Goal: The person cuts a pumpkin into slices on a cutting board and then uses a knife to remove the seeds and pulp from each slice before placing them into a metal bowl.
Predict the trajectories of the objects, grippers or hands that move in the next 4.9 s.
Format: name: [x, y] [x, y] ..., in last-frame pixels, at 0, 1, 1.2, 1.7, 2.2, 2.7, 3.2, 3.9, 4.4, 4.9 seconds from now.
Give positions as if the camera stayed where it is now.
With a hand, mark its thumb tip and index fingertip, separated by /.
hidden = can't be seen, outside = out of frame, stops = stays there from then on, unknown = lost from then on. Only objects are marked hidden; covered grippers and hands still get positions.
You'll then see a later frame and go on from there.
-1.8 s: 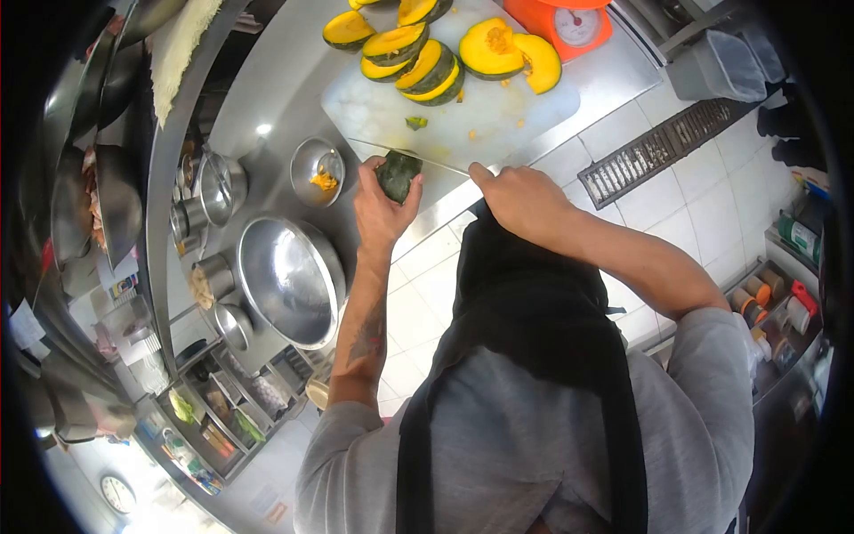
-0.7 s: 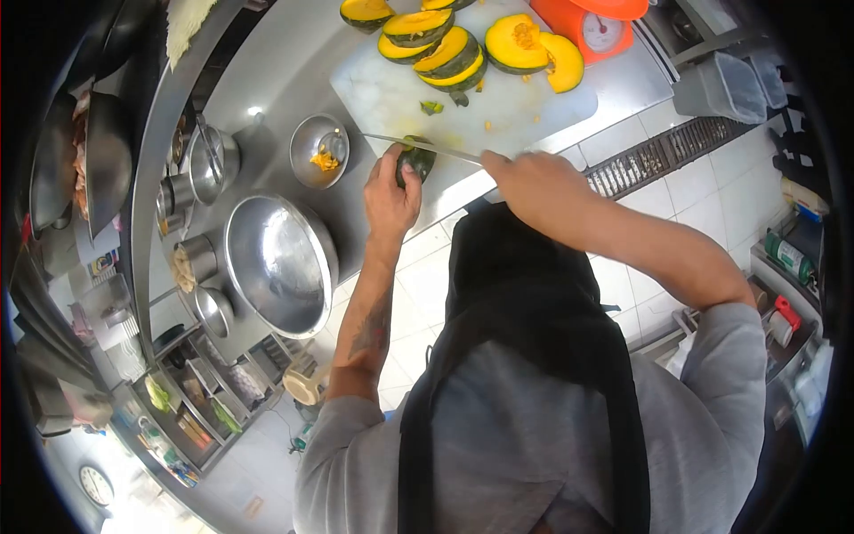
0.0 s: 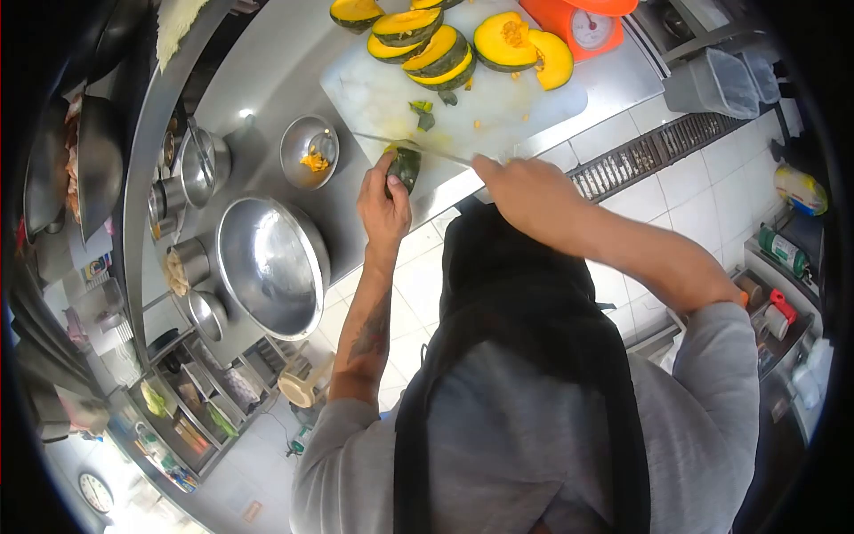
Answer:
large knife with orange handle: [447, 156] [458, 158] [442, 153] [422, 145] [462, 175] [421, 134] [458, 166] [462, 159] [462, 164] [487, 178]
pumpkin wedge: [403, 166] [407, 176] [397, 172] [393, 169] [384, 164] [394, 166] [392, 167] [374, 157] [394, 161] [399, 156]
small steel bowl with pumpkin pulp: [308, 152] [308, 152] [308, 152] [308, 152] [308, 152] [281, 129] [278, 151] stops
left hand: [393, 176]/[392, 156] [398, 188]/[396, 168] [385, 182]/[386, 165] [379, 176]/[381, 157] [377, 161]/[376, 155] [387, 167]/[382, 157] [388, 165]/[381, 154] [395, 164]/[345, 140] [407, 149]/[395, 152] [399, 143]/[401, 163]
right hand: [501, 189]/[493, 171] [505, 180]/[492, 164] [492, 181]/[483, 169] [457, 169]/[450, 156] [517, 207]/[512, 194] [453, 162]/[447, 150] [512, 193]/[499, 177] [505, 187]/[505, 176] [504, 192]/[498, 178] [540, 221]/[531, 202]

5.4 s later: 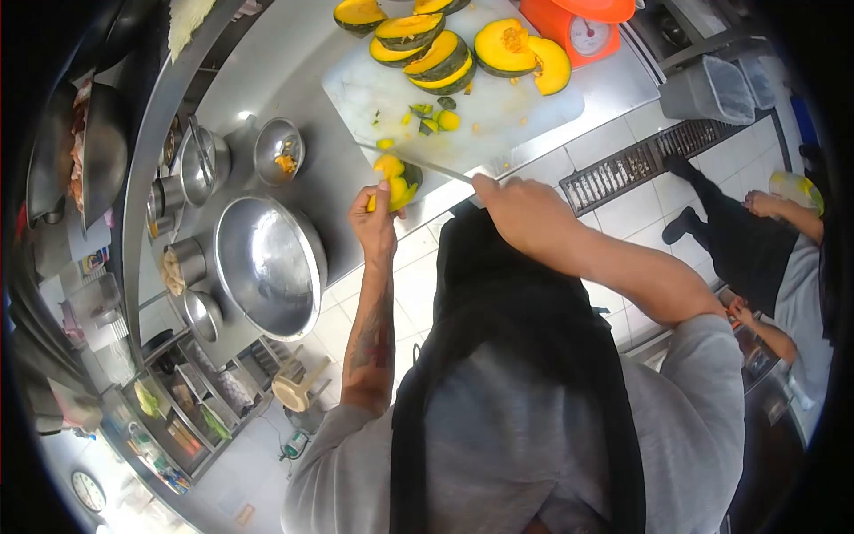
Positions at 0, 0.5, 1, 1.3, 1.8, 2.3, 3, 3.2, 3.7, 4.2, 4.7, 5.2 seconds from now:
large knife with orange handle: [451, 174] [414, 154] [437, 148] [436, 186] [405, 189] [419, 175] [426, 157] [417, 192] [415, 179] [391, 194] [414, 168] [412, 172]
pumpkin wedge: [395, 183] [393, 184] [397, 184] [385, 195] [366, 196] [386, 183] [372, 200] [364, 194] [375, 192] [368, 197] [373, 190] [384, 188]
left hand: [381, 185]/[392, 193] [380, 194]/[387, 200] [420, 194]/[389, 182] [402, 204]/[389, 194] [379, 204]/[368, 193] [404, 196]/[383, 184] [369, 198]/[374, 196] [348, 176]/[371, 183] [356, 174]/[376, 194] [351, 175]/[372, 189] [364, 182]/[380, 185] [377, 174]/[390, 184]
right hand: [502, 205]/[491, 187] [455, 172]/[445, 162] [463, 162]/[453, 140] [491, 209]/[482, 190] [450, 201]/[443, 193] [460, 192]/[456, 183] [466, 184]/[461, 166] [473, 221]/[463, 204] [459, 204]/[452, 191] [434, 217]/[426, 205] [460, 193]/[453, 179] [451, 194]/[443, 183]

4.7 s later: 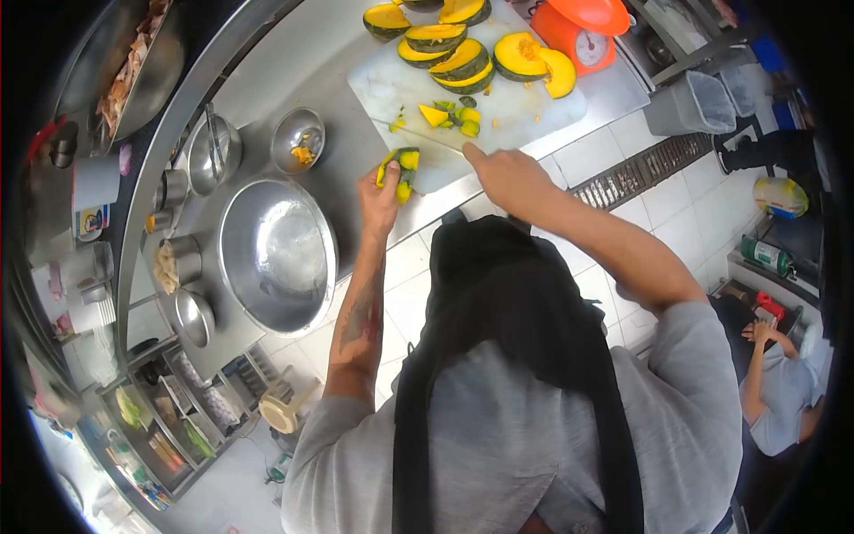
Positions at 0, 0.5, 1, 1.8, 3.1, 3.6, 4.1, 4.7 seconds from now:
large knife with orange handle: [447, 147] [443, 153] [471, 168] [470, 158] [491, 193] [464, 151] [485, 195] [444, 139]
pumpkin wedge: [399, 174] [409, 173] [403, 175] [392, 169] [430, 168] [418, 171] stops
left hand: [392, 163]/[405, 170] [406, 156]/[415, 170] [390, 157]/[409, 167] [391, 171]/[394, 165] [433, 163]/[428, 148] [432, 174]/[417, 154] stops
right hand: [489, 171]/[482, 159] [478, 174]/[470, 164] [520, 195]/[508, 176] [498, 177]/[498, 172] [528, 230]/[527, 216] [496, 179]/[488, 160] [528, 229]/[524, 218] [473, 166]/[469, 149]

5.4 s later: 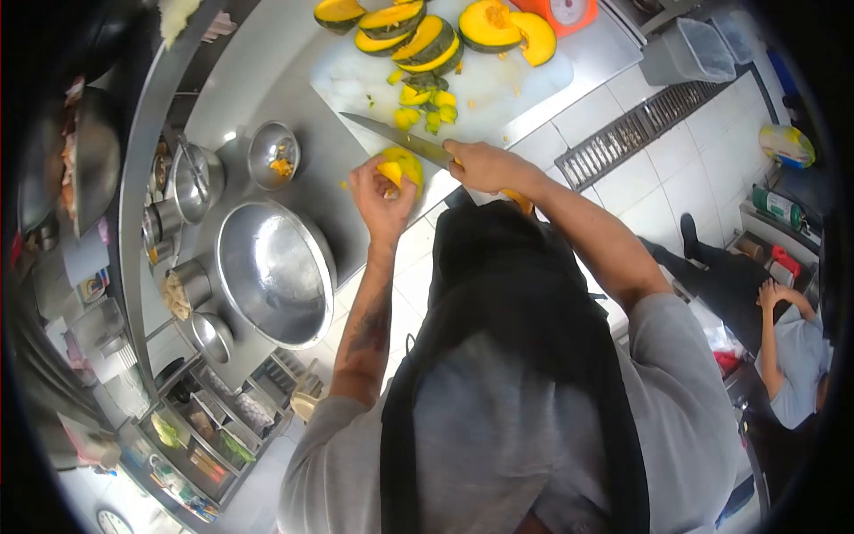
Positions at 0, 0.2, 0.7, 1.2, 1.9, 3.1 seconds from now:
large knife with orange handle: [430, 151] [433, 134] [424, 105] [493, 96] [461, 151] [516, 181]
pumpkin wedge: [402, 170] [381, 181] [372, 155] [283, 250] [276, 266] [276, 266]
pumpkin wedge: [426, 43] [426, 43] [426, 43] [426, 43] [427, 39] [390, 159]
left hand: [408, 177]/[385, 158] [380, 189]/[348, 183] [367, 177]/[339, 166] [267, 241]/[248, 243] [434, 35]/[416, 24] [387, 170]/[368, 168]
right hand: [453, 167]/[454, 159] [455, 157]/[455, 143] [431, 118]/[435, 114] [508, 126]/[515, 121] [479, 168]/[485, 156] [538, 192]/[514, 158]

